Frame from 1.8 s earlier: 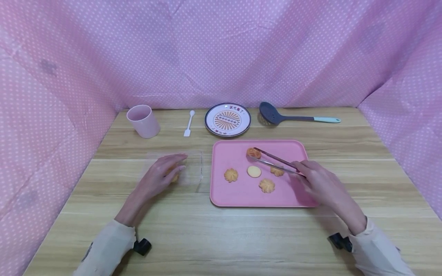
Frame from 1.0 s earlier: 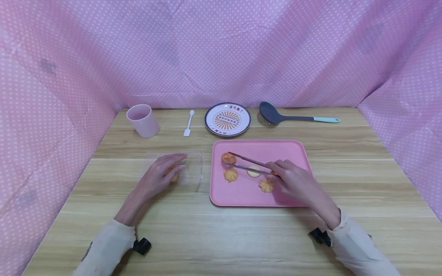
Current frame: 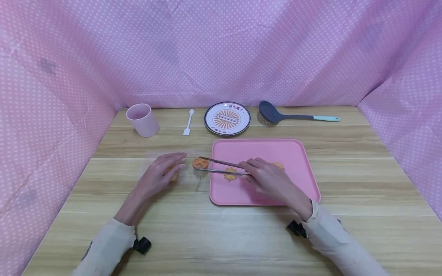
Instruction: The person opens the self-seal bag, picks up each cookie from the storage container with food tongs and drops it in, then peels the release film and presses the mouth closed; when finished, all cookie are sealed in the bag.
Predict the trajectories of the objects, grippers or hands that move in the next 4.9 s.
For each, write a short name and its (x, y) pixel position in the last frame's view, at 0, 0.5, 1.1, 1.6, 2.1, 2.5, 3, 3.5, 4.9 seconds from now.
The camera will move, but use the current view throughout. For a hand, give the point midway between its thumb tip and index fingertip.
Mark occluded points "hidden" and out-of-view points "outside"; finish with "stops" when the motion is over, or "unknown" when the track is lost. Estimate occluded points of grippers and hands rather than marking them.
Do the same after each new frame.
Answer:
metal food tongs: (226, 167) (215, 168) (207, 171) (201, 174) (204, 172) (215, 169) (236, 169) (251, 173) (258, 177)
dark orange round cookie: (200, 163) (191, 166) (182, 170) (179, 174) (177, 177) stops
right hand: (240, 173) (227, 175) (216, 175) (210, 176) (214, 175) (229, 174) (251, 174) (267, 179) (274, 183)

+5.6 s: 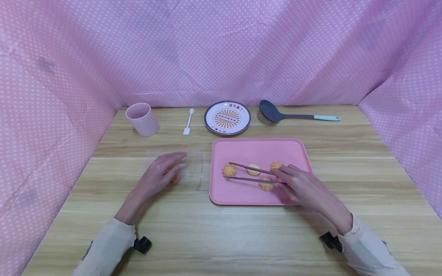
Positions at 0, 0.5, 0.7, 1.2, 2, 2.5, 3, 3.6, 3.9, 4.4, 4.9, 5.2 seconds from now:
metal food tongs: (256, 175) (250, 170) (246, 169) (236, 169) (219, 168) (210, 168) (204, 168) (199, 171) (200, 171) (208, 170) (224, 169) (234, 168)
golden flower-shaped cookie: (229, 170) (222, 166) (219, 166) (209, 167) (194, 166) (184, 167) (179, 169) hidden hidden hidden hidden hidden
right hand: (274, 181) (266, 176) (262, 175) (252, 174) (233, 172) (222, 171) (214, 172) (210, 174) (211, 174) (221, 174) (237, 174) (249, 174)

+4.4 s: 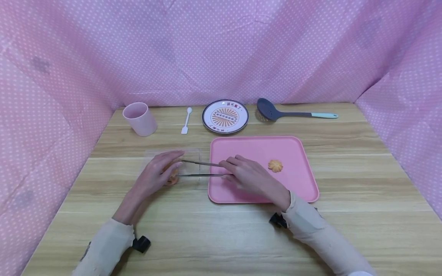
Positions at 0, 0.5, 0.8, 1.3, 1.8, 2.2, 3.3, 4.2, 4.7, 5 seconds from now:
metal food tongs: (207, 169) (222, 168) (232, 167) (251, 167) (268, 170) (275, 172) (279, 173) (277, 172) (271, 171) (264, 168)
pale smooth round cookie: (252, 168) (252, 168) (252, 168) (252, 168) (252, 168) (252, 168) (252, 168) (250, 167) (244, 165) (237, 164)
right hand: (219, 173) (235, 172) (247, 173) (266, 174) (285, 177) (292, 180) (296, 181) (294, 181) (289, 178) (280, 175)

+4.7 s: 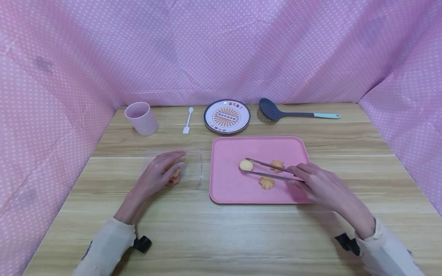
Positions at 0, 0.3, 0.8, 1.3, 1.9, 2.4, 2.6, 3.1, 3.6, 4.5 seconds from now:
metal food tongs: (273, 171) (266, 168) (255, 167) (243, 166) (230, 165) (220, 167) (216, 166) (210, 166) (205, 166) (199, 166)
pale smooth round cookie: (246, 165) (239, 164) (228, 162) (216, 162) (203, 163) (195, 164) (190, 164) (185, 164) (181, 164) hidden
right hand: (291, 179) (282, 176) (271, 172) (259, 170) (244, 170) (234, 170) (229, 171) (221, 170) (215, 171) (209, 171)

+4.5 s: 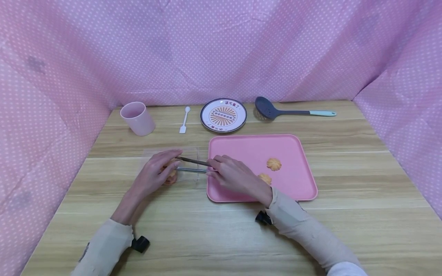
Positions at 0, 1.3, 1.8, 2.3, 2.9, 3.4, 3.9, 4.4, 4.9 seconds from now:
metal food tongs: (195, 166) (227, 166) (246, 164) (263, 165) (284, 168) (296, 172) (301, 173) stops
right hand: (206, 171) (241, 172) (261, 173) (280, 174) (301, 178) (313, 182) (319, 184) stops

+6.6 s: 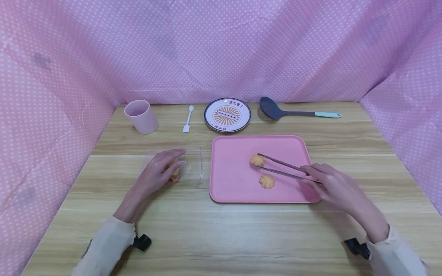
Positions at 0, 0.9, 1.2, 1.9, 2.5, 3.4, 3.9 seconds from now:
metal food tongs: (285, 169) (257, 162) (248, 162) (227, 163) (212, 166) (203, 166) (200, 167)
golden flower-shaped cookie: (257, 160) (231, 157) (221, 157) (200, 161) (187, 164) (180, 167) (177, 169)
right hand: (306, 178) (273, 168) (264, 166) (241, 167) (228, 169) (216, 169) (211, 169)

